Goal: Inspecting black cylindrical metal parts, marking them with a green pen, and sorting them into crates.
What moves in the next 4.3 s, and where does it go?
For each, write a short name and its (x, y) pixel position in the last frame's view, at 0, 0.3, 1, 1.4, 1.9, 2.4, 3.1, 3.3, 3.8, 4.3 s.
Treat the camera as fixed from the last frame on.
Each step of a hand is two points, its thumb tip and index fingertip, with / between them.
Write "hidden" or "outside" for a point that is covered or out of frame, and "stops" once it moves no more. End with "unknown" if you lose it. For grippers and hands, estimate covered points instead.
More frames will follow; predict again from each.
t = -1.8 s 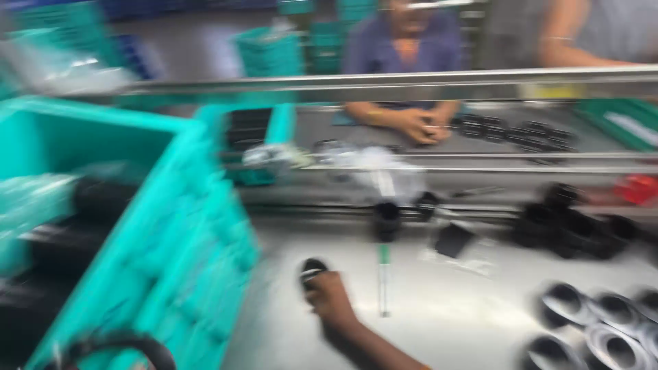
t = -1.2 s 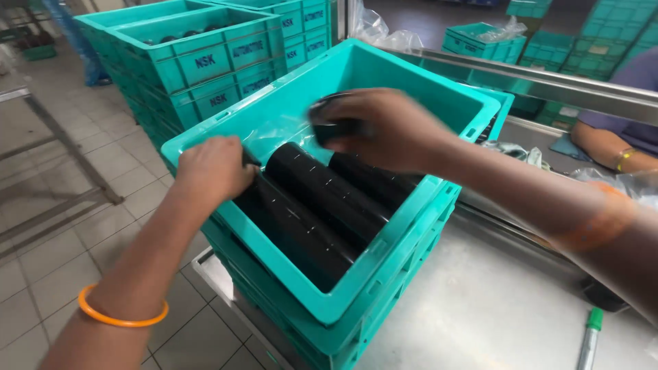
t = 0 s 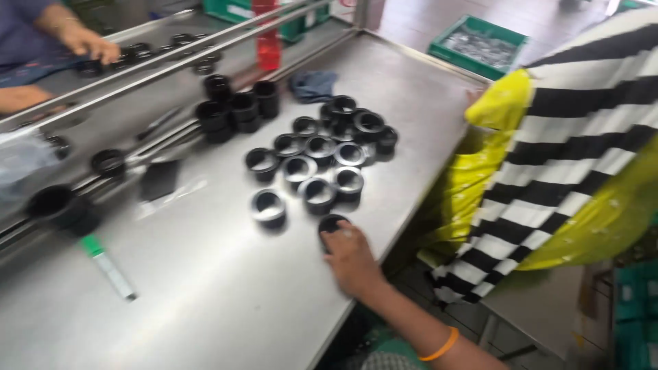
black metal ring: (333, 230) (331, 233) (360, 223) (363, 226) (367, 228) (361, 232) (337, 244) (341, 248) (262, 270) (244, 277)
black metal ring: (268, 208) (268, 208) (268, 208) (268, 208) (268, 208) (268, 208) (268, 208) (268, 208) (378, 193) (367, 231)
right hand: (328, 257)/(329, 233) (324, 262)/(323, 243) (361, 223)/(353, 223) (359, 229)/(347, 218) (359, 230)/(350, 219) (359, 226)/(347, 209) (359, 250)/(340, 234) (371, 250)/(353, 258) (379, 204)/(366, 186) (362, 231)/(350, 227)

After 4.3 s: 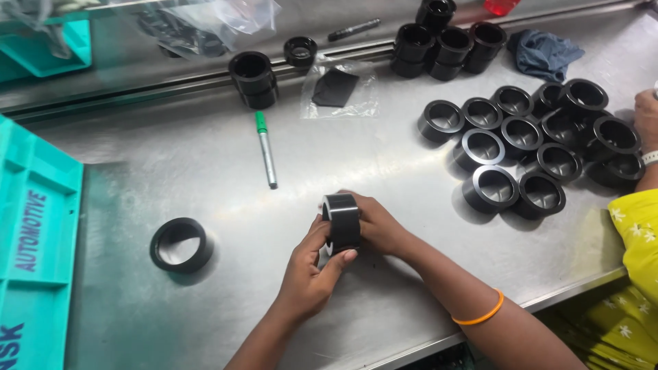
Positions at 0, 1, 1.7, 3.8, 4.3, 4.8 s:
black metal ring: (341, 223) (336, 219) (319, 225) (524, 20) (506, 25) (513, 60)
black metal ring: (441, 120) (441, 120) (441, 120) (441, 120) (441, 120) (408, 104)
left hand: (355, 249)/(354, 230) (348, 248)/(348, 232) (324, 235)/(336, 232) unknown
right hand: (338, 220)/(325, 210) (328, 220)/(319, 205) (337, 220)/(318, 196) (511, 40)/(516, 21) (500, 59)/(499, 33) (378, 118)/(381, 103)

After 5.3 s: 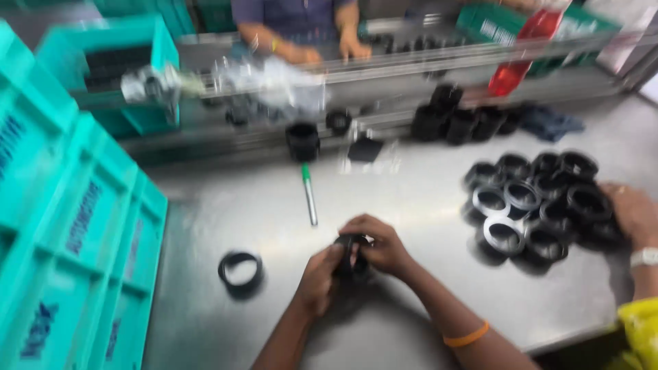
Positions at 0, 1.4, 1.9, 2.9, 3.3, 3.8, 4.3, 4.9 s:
black metal ring: (352, 257) (356, 256) (324, 254) (261, 257) (268, 253) stops
black metal ring: (488, 202) (488, 202) (488, 202) (404, 213) (361, 251) (360, 261) (345, 253) (329, 276)
left hand: (334, 250)/(350, 255) (357, 273)/(360, 264) (282, 248)/(316, 231) (304, 255)/(283, 232) (365, 271)/(366, 264) (370, 281)/(370, 266) (326, 253)/(343, 256) (305, 250)/(323, 237)
right hand: (357, 247)/(344, 228) (361, 254)/(347, 234) (350, 278)/(335, 263) (411, 226)/(402, 200) (356, 248)/(346, 235) (351, 256)/(344, 237) (350, 261)/(344, 248) (346, 303)/(325, 269)

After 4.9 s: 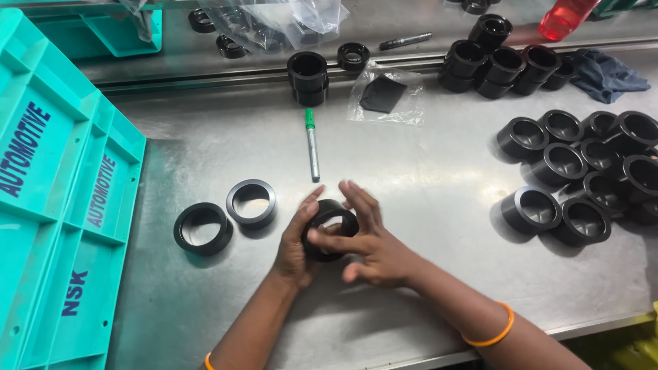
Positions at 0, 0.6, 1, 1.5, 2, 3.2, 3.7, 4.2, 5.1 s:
black metal ring: (329, 230) (291, 243) (273, 263) stops
black metal ring: (532, 211) (552, 211) (462, 163) (376, 215) (377, 213) (332, 232) (301, 223) (288, 219) (288, 219)
black metal ring: (522, 139) (522, 139) (522, 139) (522, 139) (522, 139) (522, 139) (496, 155) (373, 234) (369, 227)
left hand: (304, 200)/(326, 188) (316, 234)/(315, 232) (344, 213)/(338, 193) (377, 244)/(381, 223) (382, 248)/(382, 235) (320, 218)/(292, 178) (316, 224)/(298, 184) (359, 245)/(371, 243) (373, 248)/(376, 233)
right hand: (346, 261)/(325, 223) (472, 177)/(496, 172) (457, 179)/(442, 152) (365, 213)/(353, 203) (364, 217)/(357, 198) (375, 233)/(365, 235) (470, 160)/(463, 137) (366, 226)/(352, 206) (362, 223)/(356, 196)

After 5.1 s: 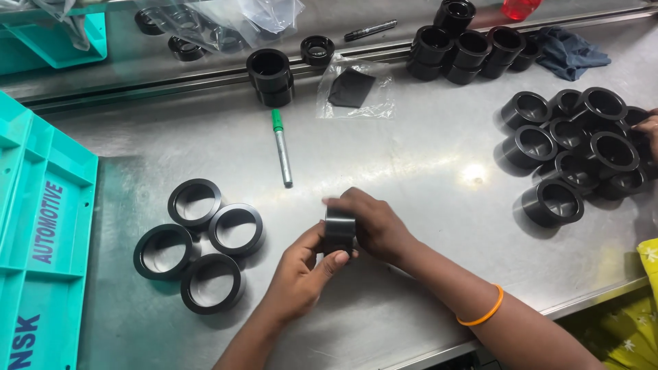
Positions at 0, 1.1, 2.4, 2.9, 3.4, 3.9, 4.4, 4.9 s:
black metal ring: (339, 232) (321, 246) (247, 217) stops
black metal ring: (529, 147) (529, 147) (355, 223) (362, 228) (363, 229) (361, 228) (350, 231) (343, 232)
left hand: (346, 253)/(349, 235) (331, 243)/(287, 167) (375, 250)/(372, 238) (371, 252)/(373, 235) (376, 259)/(373, 237) (370, 252)/(371, 237) (347, 241)/(361, 236) (336, 233)/(354, 237)
right hand: (335, 225)/(326, 197) (389, 173)/(396, 157) (350, 220)/(339, 208) (351, 218)/(345, 197) (350, 226)/(338, 210) (349, 221)/(339, 196) (342, 230)/(335, 222) (344, 229)/(331, 217)

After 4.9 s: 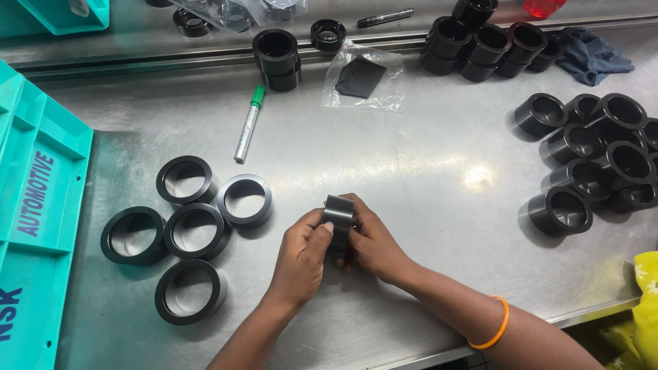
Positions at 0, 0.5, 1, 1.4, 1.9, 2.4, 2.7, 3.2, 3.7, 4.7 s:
black metal ring: (338, 223) (339, 225) (338, 225) (338, 216) (318, 213) (309, 240) (301, 253) (245, 269) (234, 271) (234, 271)
black metal ring: (626, 164) (626, 164) (626, 164) (626, 164) (626, 164) (626, 164) (626, 164) (653, 164) (424, 154) (350, 228)
left hand: (331, 224)/(349, 230) (332, 225)/(351, 228) (333, 224)/(347, 233) (339, 217)/(349, 231) (272, 200)/(305, 196) (280, 204)/(285, 184) (319, 242)/(280, 173) (296, 253)/(293, 256) (330, 225)/(320, 197) (362, 257)/(360, 235)
right hand: (341, 222)/(328, 208) (340, 223)/(330, 214) (342, 223)/(329, 213) (346, 211)/(333, 194) (328, 241)/(324, 185) (333, 285)/(304, 233) (364, 192)/(372, 183) (552, 157)/(643, 139) (433, 161)/(424, 131) (342, 220)/(338, 192)

